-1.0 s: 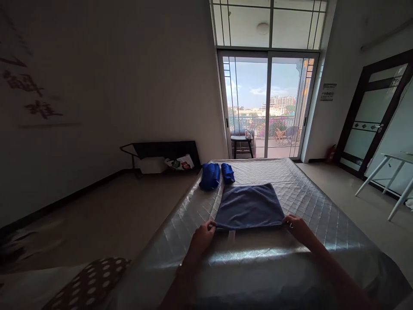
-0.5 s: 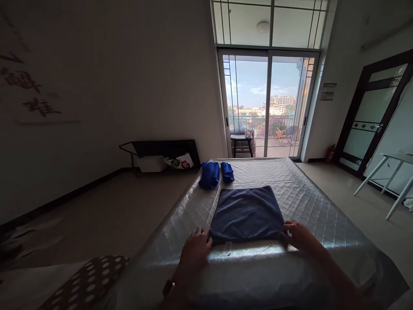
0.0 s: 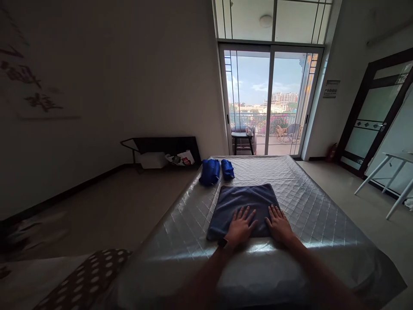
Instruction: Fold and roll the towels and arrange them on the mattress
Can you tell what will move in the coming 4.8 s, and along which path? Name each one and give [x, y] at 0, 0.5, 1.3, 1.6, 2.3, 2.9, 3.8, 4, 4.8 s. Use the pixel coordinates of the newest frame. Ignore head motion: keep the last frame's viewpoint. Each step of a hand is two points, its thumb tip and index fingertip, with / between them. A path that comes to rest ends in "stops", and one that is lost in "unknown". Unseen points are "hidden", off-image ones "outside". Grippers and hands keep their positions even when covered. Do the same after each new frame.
left hand: [255, 220]/[254, 210] [222, 227]/[219, 215] [247, 202]/[243, 195] [231, 205]/[226, 198] [257, 194]/[257, 188] [227, 190]/[222, 187] [228, 191]/[223, 187] [228, 192]/[223, 188] [233, 192]/[227, 187]
right hand: [265, 217]/[268, 206] [266, 204]/[266, 198] [264, 200]/[268, 193] [263, 194]/[265, 189] unknown

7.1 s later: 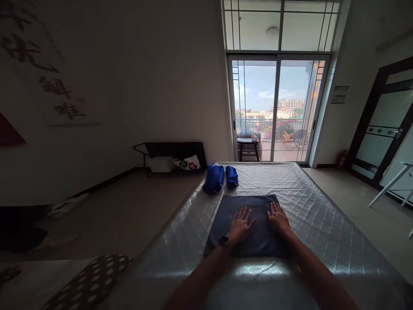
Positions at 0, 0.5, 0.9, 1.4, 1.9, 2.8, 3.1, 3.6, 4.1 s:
left hand: [253, 220]/[250, 210] [230, 226]/[223, 216] [232, 225]/[226, 215] [252, 236]/[248, 222] [225, 243]/[219, 229] [231, 244]/[234, 232] [216, 248]/[216, 234] [214, 254]/[216, 251] [210, 252]/[215, 252]
right hand: [268, 211]/[271, 203] [270, 219]/[271, 210] [271, 233]/[275, 220] [271, 232]/[275, 221] [274, 239]/[275, 225] [273, 245]/[274, 230] [275, 245]/[275, 230] [285, 253]/[279, 256] [286, 237]/[282, 238]

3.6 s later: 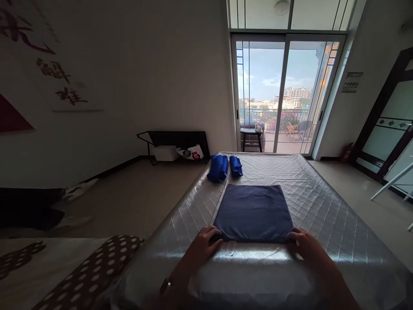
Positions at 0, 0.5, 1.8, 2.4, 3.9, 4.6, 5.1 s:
small gray-blue towel: [254, 212] [253, 209] [279, 270] [278, 142] [274, 168] stops
royal blue towel: [236, 166] [236, 166] [236, 166] [236, 166] [235, 159] [233, 147] [283, 185]
left hand: [220, 238]/[222, 236] [216, 236]/[221, 237] [189, 230]/[206, 221] [245, 130]/[246, 130] [233, 164]/[231, 159] [230, 145]/[226, 139] [281, 188]/[288, 175]
right hand: [288, 240]/[282, 242] [291, 226]/[287, 226] [379, 259]/[360, 237] [311, 128]/[311, 128] [297, 177]/[295, 177] [297, 177]/[295, 177] [286, 189]/[287, 181]

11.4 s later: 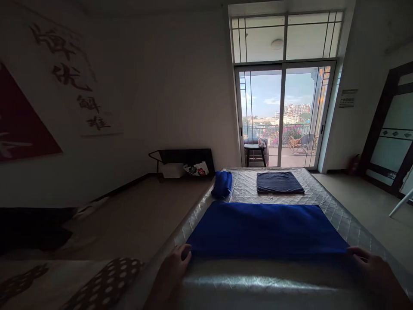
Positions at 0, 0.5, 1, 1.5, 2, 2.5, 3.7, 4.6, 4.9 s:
left hand: [189, 250]/[193, 247] [183, 267]/[188, 270] [208, 217]/[212, 215] [216, 210]/[216, 206] stops
right hand: [350, 252]/[347, 257] [354, 268]/[352, 271] [324, 218]/[319, 220] [311, 214]/[312, 208] [313, 211]/[315, 206] [238, 214]/[240, 207] [296, 207]/[296, 201] [311, 210]/[315, 205] [309, 208]/[313, 203]

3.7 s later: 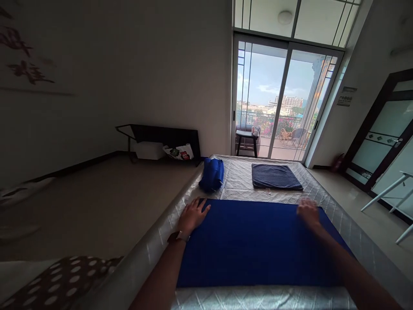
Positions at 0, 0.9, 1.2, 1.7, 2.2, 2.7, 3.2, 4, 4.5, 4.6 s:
right hand: [297, 207]/[296, 199] [310, 210]/[314, 204] [309, 208]/[312, 202] [233, 214]/[236, 203] [310, 211]/[313, 204] [310, 210]/[311, 205] [247, 217]/[249, 206] [311, 210]/[315, 204] [243, 213]/[246, 202] [239, 214]/[243, 203]

